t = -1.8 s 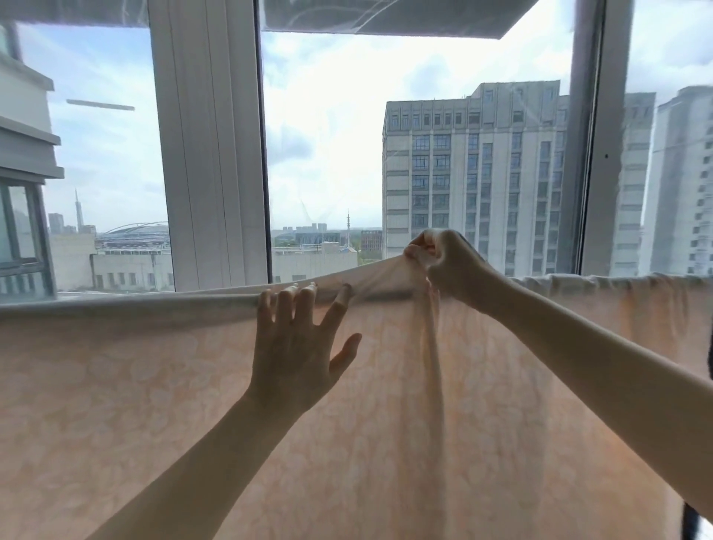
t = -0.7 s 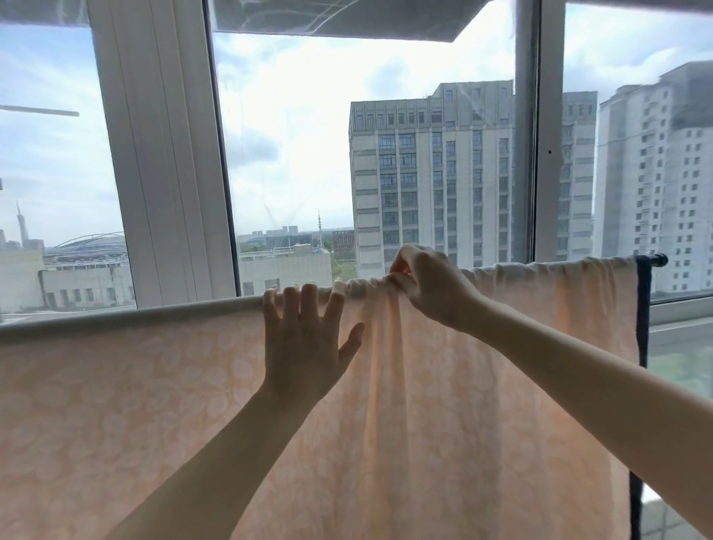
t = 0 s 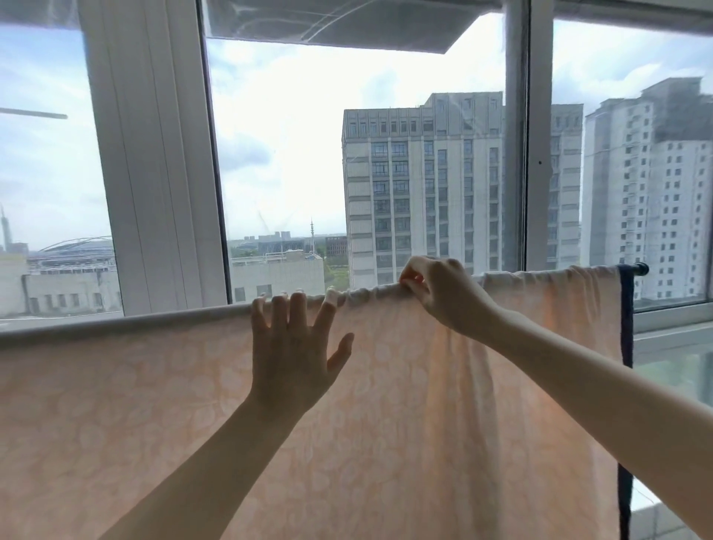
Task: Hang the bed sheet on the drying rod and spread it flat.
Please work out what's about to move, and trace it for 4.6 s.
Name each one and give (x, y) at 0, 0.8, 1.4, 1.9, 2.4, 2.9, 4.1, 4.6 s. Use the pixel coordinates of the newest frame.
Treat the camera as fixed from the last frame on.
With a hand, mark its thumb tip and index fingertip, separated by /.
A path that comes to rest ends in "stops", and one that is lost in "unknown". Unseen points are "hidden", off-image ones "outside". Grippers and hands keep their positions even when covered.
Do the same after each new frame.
peach leaf-patterned bed sheet with navy trim: (334, 418) (392, 409) (403, 400) (427, 400) (435, 394) (431, 389) (433, 392) (451, 394)
left hand: (343, 332)/(319, 296) (414, 320)/(379, 294) (414, 319)/(381, 291) (432, 311)/(394, 290) (452, 315)/(415, 293) (445, 313)/(411, 289) (445, 310)/(414, 285) (469, 307)/(431, 284)
right hand: (405, 282)/(403, 279) (435, 285)/(435, 283) (418, 278)/(428, 292) (453, 261)/(446, 259) (476, 269)/(468, 270) (495, 240)/(489, 239) (472, 268)/(466, 267) (506, 271)/(500, 270)

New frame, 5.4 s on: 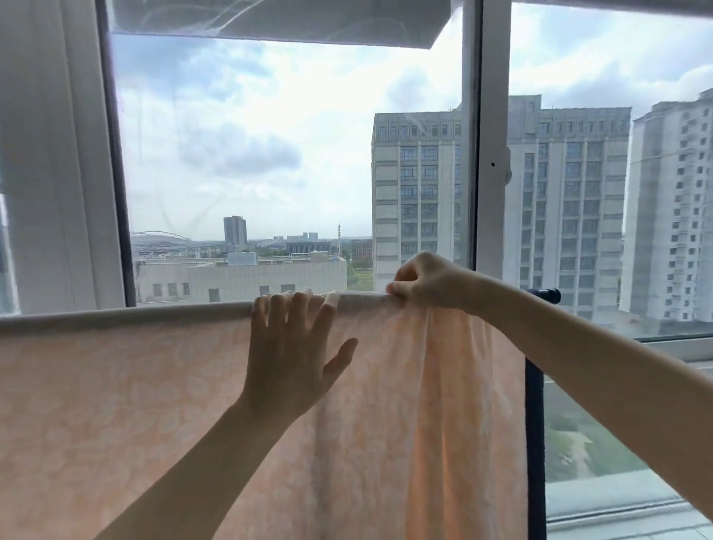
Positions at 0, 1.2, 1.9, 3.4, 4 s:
peach leaf-patterned bed sheet with navy trim: (301, 436) (357, 429) (371, 423) (382, 390) (391, 385)
left hand: (347, 333)/(317, 305) (395, 330)/(373, 296) (388, 330)/(363, 296) (490, 329)/(462, 296) (485, 325)/(460, 293)
right hand: (387, 286)/(401, 304) (441, 294)/(437, 288) (465, 286)/(460, 286) (531, 283)/(526, 285) (529, 285)/(522, 284)

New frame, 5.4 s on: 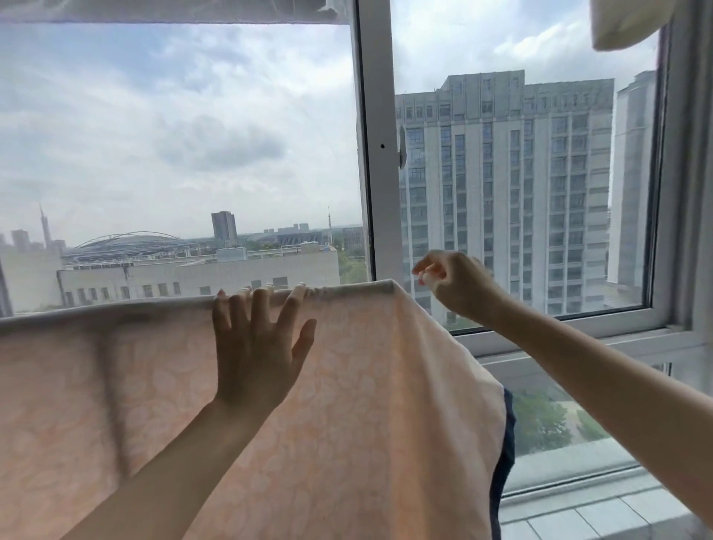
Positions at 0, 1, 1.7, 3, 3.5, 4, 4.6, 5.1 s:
peach leaf-patterned bed sheet with navy trim: (284, 423) (265, 400) (267, 398) (127, 470) (116, 467) (143, 480) (209, 461) (275, 429)
left hand: (305, 317)/(290, 290) (307, 270)/(308, 273) (298, 280)/(301, 280) (82, 317)/(98, 303) (45, 288)/(49, 289) (129, 287)/(142, 295) (280, 306)/(273, 299) (295, 282)/(293, 282)
right hand: (425, 272)/(416, 271) (407, 261)/(399, 259) (389, 296)/(394, 288) (245, 299)/(247, 293) (257, 253)/(265, 257) (313, 277)/(317, 287) (385, 310)/(402, 301) (415, 256)/(412, 258)

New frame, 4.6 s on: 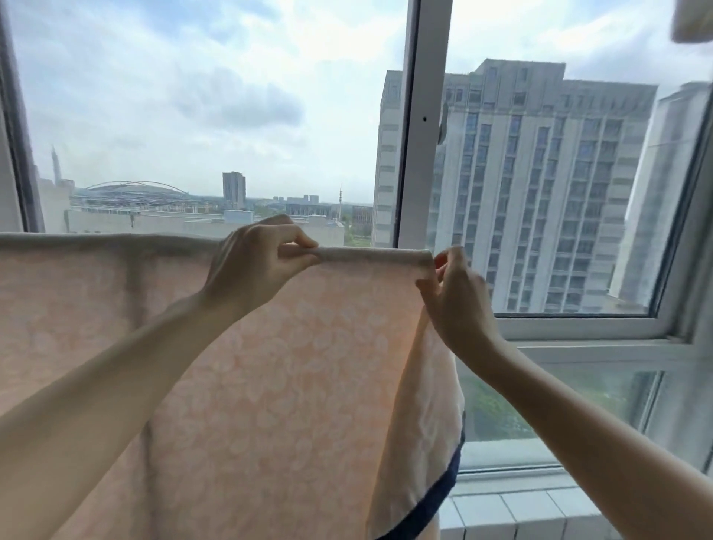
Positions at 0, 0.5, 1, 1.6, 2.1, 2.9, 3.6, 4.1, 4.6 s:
peach leaf-patterned bed sheet with navy trim: (245, 384) (303, 367) (258, 363) (246, 377) (250, 406) (83, 414) (166, 399) (150, 380) (142, 377)
left hand: (323, 255)/(316, 248) (337, 235)/(335, 235) (316, 246)/(315, 243) (288, 246)/(279, 237) (298, 232)/(289, 249) (268, 261)/(218, 258) (188, 259)/(193, 233) (167, 268)/(169, 252) (175, 258)/(167, 254)
right hand: (416, 274)/(434, 268) (450, 228)/(447, 230) (358, 242)/(352, 241) (370, 230)/(365, 231) (388, 264)/(391, 263) (267, 270)/(241, 209) (280, 272)/(249, 230) (270, 267)/(246, 229) (201, 279)/(203, 217)

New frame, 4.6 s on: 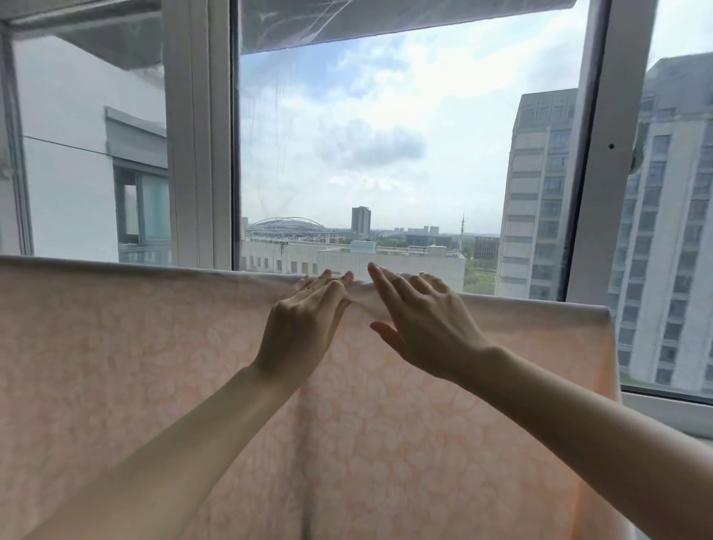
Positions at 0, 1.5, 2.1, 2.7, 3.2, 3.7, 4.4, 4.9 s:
peach leaf-patterned bed sheet with navy trim: (317, 412) (260, 414) (231, 405) (213, 405) (211, 388) (197, 378) (166, 357) (153, 359)
left hand: (351, 303)/(343, 297) (248, 301)/(247, 301) (248, 300)/(240, 298) (197, 296)/(213, 276) (193, 288)/(200, 281) (191, 290)/(190, 295) (174, 287)/(171, 281) (142, 279)/(146, 262)
right hand: (370, 323)/(375, 264) (350, 307)/(331, 272) (266, 314)/(277, 259) (265, 304)/(249, 275) (262, 297)/(252, 268) (251, 307)/(255, 270) (185, 284)/(172, 245) (225, 302)/(195, 262)

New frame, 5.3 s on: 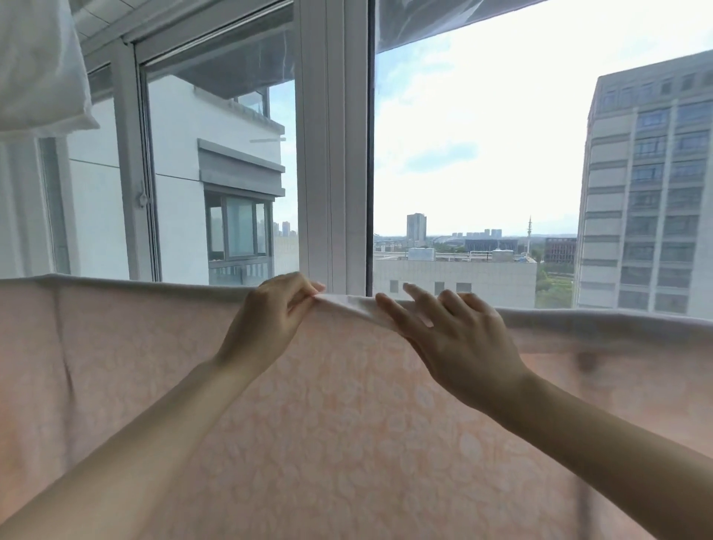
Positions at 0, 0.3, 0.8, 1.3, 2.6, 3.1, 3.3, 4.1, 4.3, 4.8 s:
peach leaf-patterned bed sheet with navy trim: (340, 421) (326, 426) (299, 432) (276, 420) (229, 414) (221, 408) (220, 404) (222, 401) (220, 396) (219, 393)
left hand: (317, 298)/(315, 296) (307, 329)/(303, 324) (309, 329)/(304, 319) (268, 322)/(266, 306) (225, 314)/(227, 309) (213, 317)/(210, 315) (203, 314)/(201, 311) (184, 312)/(185, 315) (181, 308)/(181, 303) (182, 305)/(183, 294)
right hand: (418, 337)/(392, 288) (402, 329)/(389, 289) (340, 343)/(337, 291) (328, 327)/(305, 290) (279, 331)/(270, 289) (265, 324)/(240, 282) (269, 327)/(236, 284) (269, 319)/(243, 283) (259, 319)/(238, 287) (225, 325)/(214, 283)

